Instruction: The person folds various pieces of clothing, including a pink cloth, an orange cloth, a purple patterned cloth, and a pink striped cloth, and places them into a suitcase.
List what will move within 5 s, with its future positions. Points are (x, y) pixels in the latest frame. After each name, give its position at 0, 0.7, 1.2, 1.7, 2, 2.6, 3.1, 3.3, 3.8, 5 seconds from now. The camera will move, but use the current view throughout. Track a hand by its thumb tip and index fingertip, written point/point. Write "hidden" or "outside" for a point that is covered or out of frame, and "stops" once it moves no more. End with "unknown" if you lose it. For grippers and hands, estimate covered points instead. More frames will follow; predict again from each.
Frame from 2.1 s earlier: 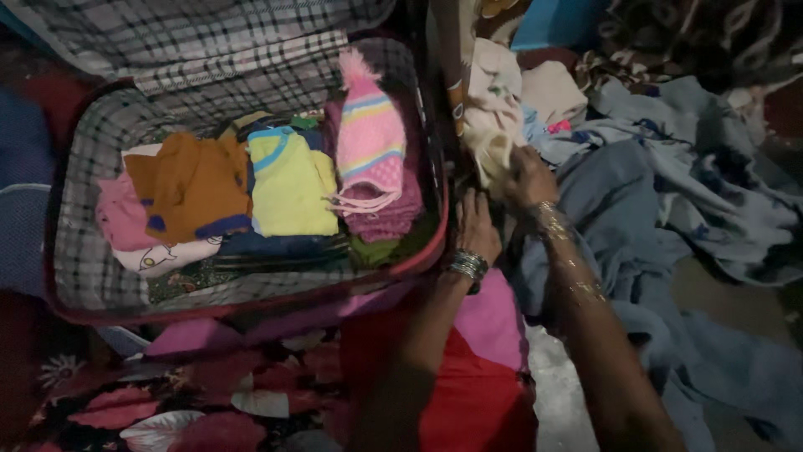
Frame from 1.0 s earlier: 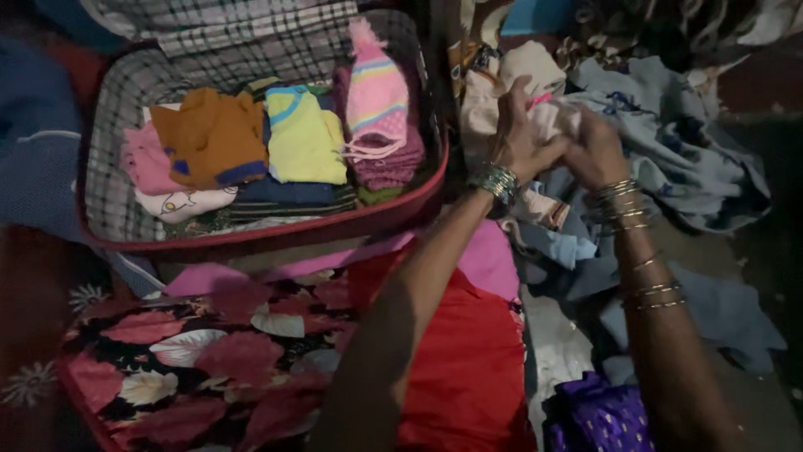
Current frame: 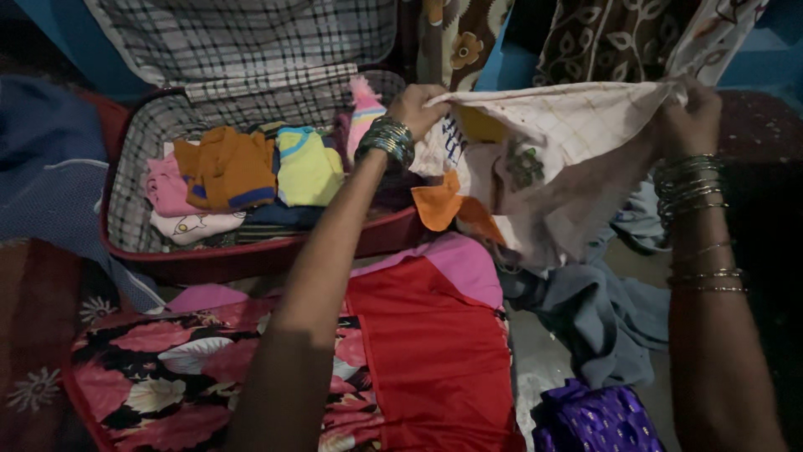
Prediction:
pale pink printed shirt with orange collar: (552, 163) (552, 183) (508, 240) (520, 223) (535, 208) (534, 213) (544, 197) (556, 154) (537, 130) (546, 147)
left hand: (446, 107)/(449, 99) (479, 121)/(485, 134) (452, 174)/(458, 159) (495, 171)/(492, 164) (493, 167)/(494, 163) (516, 153)/(512, 156) (514, 130)/(524, 132) (528, 158)/(534, 151) (499, 62)/(490, 64) (538, 97)/(507, 119)
right hand: (671, 99)/(662, 94) (665, 100)/(662, 94) (487, 206)/(485, 183) (539, 144)/(536, 130) (591, 141)/(590, 129) (546, 147)/(546, 123) (561, 100)/(566, 94) (600, 40)/(606, 38) (613, 55)/(608, 44) (598, 80)/(582, 72)

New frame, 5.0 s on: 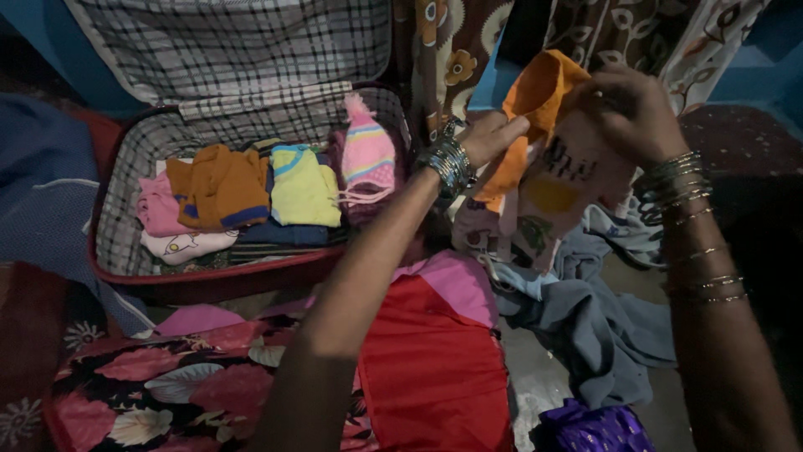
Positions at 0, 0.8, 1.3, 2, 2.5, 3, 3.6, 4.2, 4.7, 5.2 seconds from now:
pale pink printed shirt with orange collar: (542, 169) (564, 159) (546, 158) (538, 161) (535, 166) (520, 172) (526, 171) (571, 125) (539, 159) (578, 129)
left hand: (533, 120)/(503, 141) (532, 100)/(529, 84) (513, 96)/(523, 87) (523, 110)/(533, 81) (517, 119)/(547, 98) (520, 103)/(537, 80) (518, 92)/(519, 95) (544, 39)/(566, 1) (522, 79)/(540, 77) (511, 71)/(550, 33)
right hand: (593, 104)/(577, 96) (628, 89)/(632, 73) (636, 92)/(621, 78) (631, 103)/(630, 105) (623, 109)/(622, 109) (555, 108)/(580, 122) (599, 109)/(591, 110) (668, 57)/(687, 30) (625, 114)/(626, 93) (659, 66)/(658, 41)

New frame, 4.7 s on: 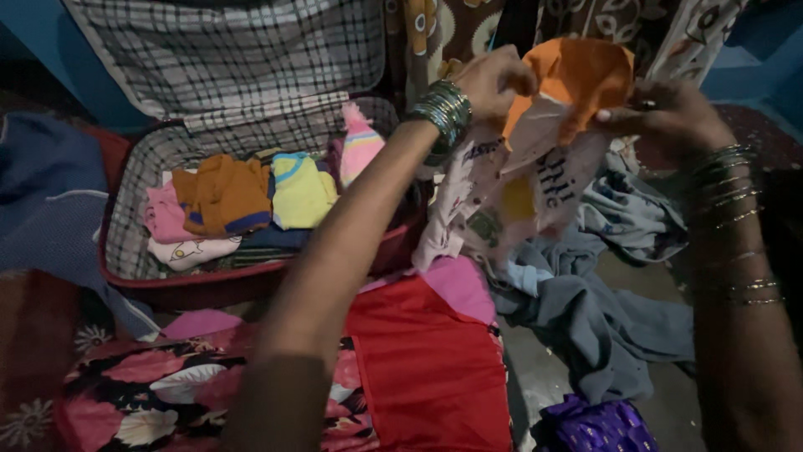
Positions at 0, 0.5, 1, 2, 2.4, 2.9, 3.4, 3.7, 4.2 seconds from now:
pale pink printed shirt with orange collar: (527, 163) (562, 134) (543, 153) (526, 181) (518, 159) (505, 164) (503, 166) (505, 156) (515, 154)
left hand: (508, 88)/(525, 85) (497, 80)/(532, 43) (489, 98)/(519, 76) (489, 117)/(512, 97) (489, 102)/(503, 91) (518, 118)/(515, 110) (523, 107)/(513, 103) (521, 114)/(505, 57) (512, 117)/(506, 100)
right hand: (607, 117)/(607, 98) (636, 71)/(634, 47) (606, 89)/(608, 71) (599, 119)/(578, 106) (564, 112)/(558, 76) (523, 125)/(523, 84) (514, 133)/(517, 63) (538, 127)/(529, 55) (558, 120)/(541, 59)

